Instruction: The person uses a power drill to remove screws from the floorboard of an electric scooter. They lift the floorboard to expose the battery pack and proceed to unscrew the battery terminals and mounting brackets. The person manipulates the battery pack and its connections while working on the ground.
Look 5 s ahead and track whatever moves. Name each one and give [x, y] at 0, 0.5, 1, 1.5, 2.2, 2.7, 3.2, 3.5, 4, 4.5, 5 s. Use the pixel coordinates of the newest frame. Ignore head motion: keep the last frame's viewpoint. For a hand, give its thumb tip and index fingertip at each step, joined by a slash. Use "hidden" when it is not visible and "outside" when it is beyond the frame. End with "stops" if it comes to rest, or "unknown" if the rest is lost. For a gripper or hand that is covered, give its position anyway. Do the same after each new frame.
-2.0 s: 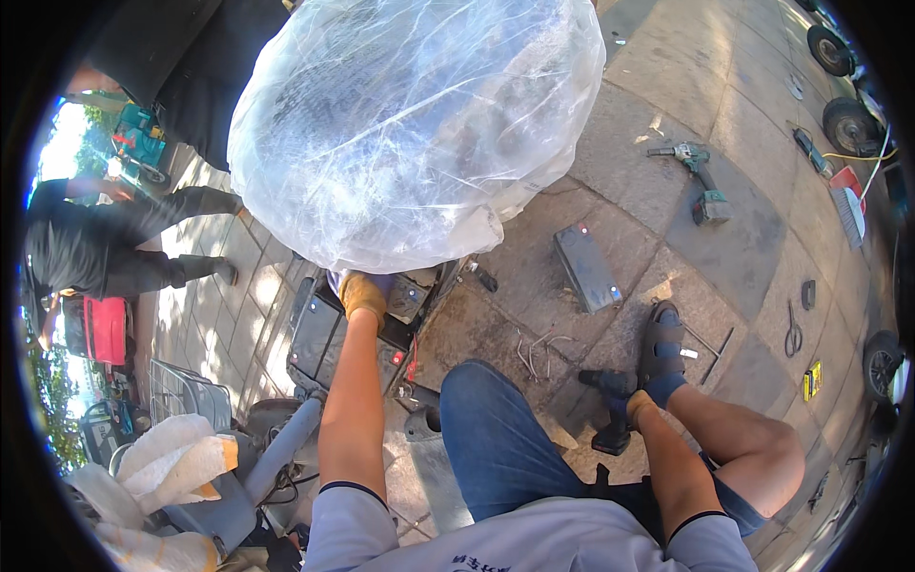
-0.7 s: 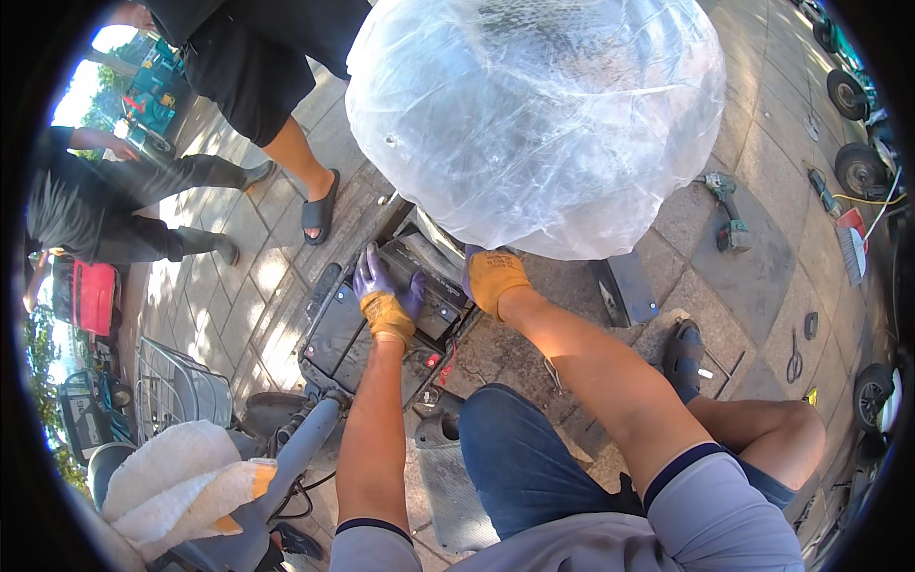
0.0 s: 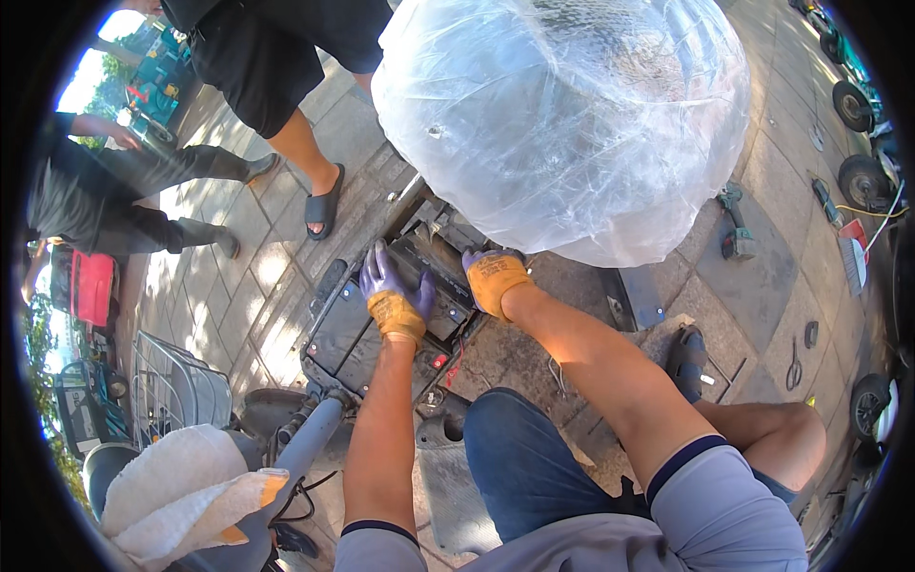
black lead-acid battery: [636, 299] [636, 299] [636, 299] [636, 299] [636, 299] [636, 299] [636, 299] [636, 299] [624, 286] [642, 265] [626, 284]
black lead-acid battery: [433, 263] [431, 261] [431, 259] [409, 270] [408, 260] [386, 266] [554, 310] [714, 310] [658, 252] [672, 251] [661, 268]
left hand: [426, 273]/[379, 241] [421, 276]/[377, 243] [427, 271]/[381, 241] [395, 309]/[362, 280] [404, 329]/[370, 301] [403, 329]/[370, 301] [395, 323]/[365, 298] [448, 342]/[421, 312] [625, 309]/[603, 288] [648, 286]/[625, 272] [518, 378]/[499, 373]
right hand: [478, 279]/[471, 252] [475, 268]/[472, 252] [476, 270]/[478, 258] [420, 289]/[420, 246] [429, 281]/[440, 247] [416, 284]/[425, 259] [570, 342]/[576, 268] [708, 315]/[724, 272] [663, 270]/[673, 245] [684, 259]/[684, 251] [476, 310]/[485, 297]

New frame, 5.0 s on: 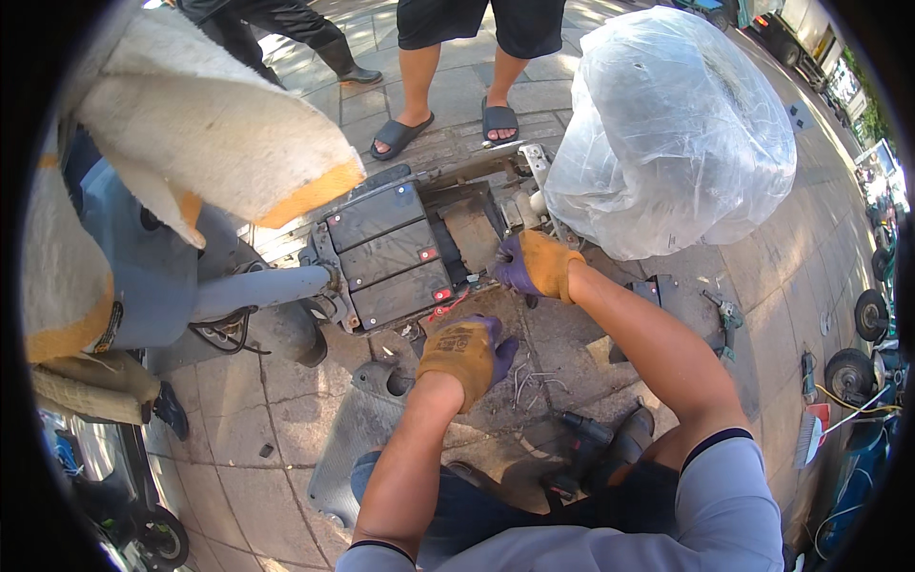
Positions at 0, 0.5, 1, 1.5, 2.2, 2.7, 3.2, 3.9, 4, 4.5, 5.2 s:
black lead-acid battery: [402, 296] [396, 299] [396, 298] [404, 295] [396, 297] [398, 297] [383, 295] [397, 285] [406, 287] [599, 344] [665, 295]
left hand: [509, 342]/[489, 335] [372, 330]/[357, 319] [386, 328]/[373, 326] [385, 321]/[384, 323] [381, 316]/[382, 324] [411, 316]/[404, 321] [395, 315]/[373, 297] [429, 301]/[404, 255] [424, 307]/[392, 254] [594, 360]/[584, 284] [643, 322]/[629, 270]
right hand: [500, 269]/[509, 267] [453, 266]/[455, 250] [448, 267]/[453, 251] [462, 270]/[460, 267] [447, 270]/[449, 262] [430, 287]/[417, 250] [418, 301]/[397, 277] [430, 291]/[406, 258] [429, 297]/[403, 257] [599, 355]/[586, 282] [675, 290]/[655, 263]

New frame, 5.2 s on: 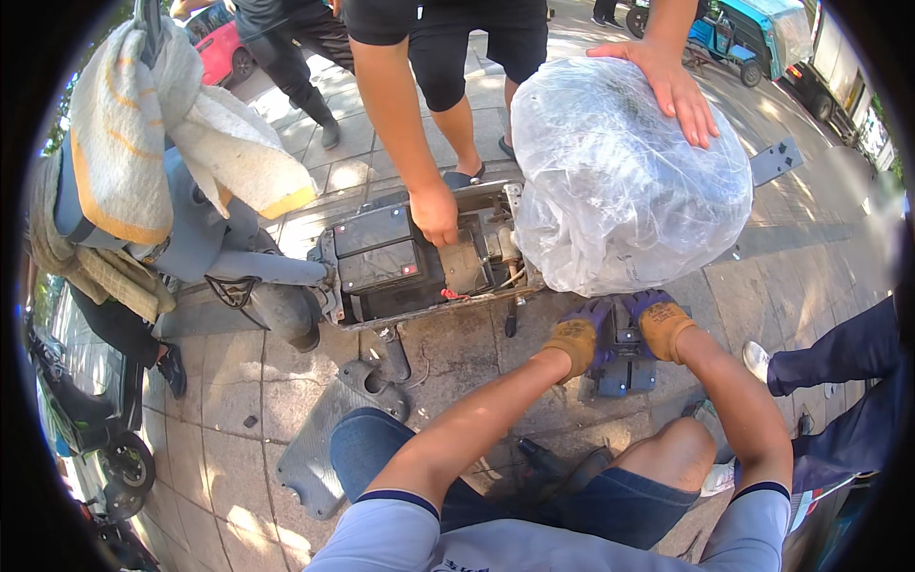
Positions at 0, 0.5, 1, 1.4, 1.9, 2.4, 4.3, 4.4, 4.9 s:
black lead-acid battery: [623, 329] [646, 321] stops
black lead-acid battery: [380, 266] [380, 266] [365, 277] [366, 279] [365, 275] [375, 268] [654, 357] stops
left hand: [606, 356]/[599, 306] [386, 311]/[373, 301] [369, 305]/[363, 306] [368, 296]/[374, 298] [378, 285]/[394, 274] [396, 274]/[410, 261] [525, 365]/[525, 351] [513, 359]/[512, 345] [386, 306]/[380, 296]
right hand: [644, 328]/[627, 301] [407, 304]/[399, 273] [376, 275]/[371, 258] [378, 273]/[371, 254] [383, 278]/[377, 259] [398, 266]/[394, 252] [563, 383]/[563, 368] [553, 378]/[552, 361] [368, 251]/[371, 233]

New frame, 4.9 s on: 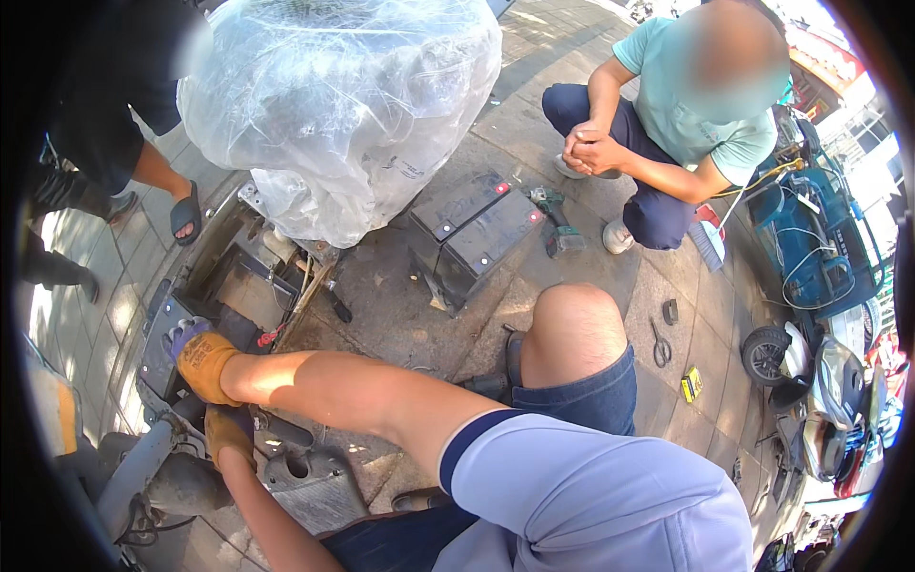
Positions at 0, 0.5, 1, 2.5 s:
black lead-acid battery: [167, 350] [171, 341] [167, 367] [180, 370]
left hand: [237, 397]/[227, 393] [232, 415]/[220, 403] [206, 412]/[209, 402] [192, 359]/[198, 332]
right hand: [182, 366]/[171, 347] [169, 376]/[148, 355] [173, 377]/[150, 360] [187, 342]/[174, 328]

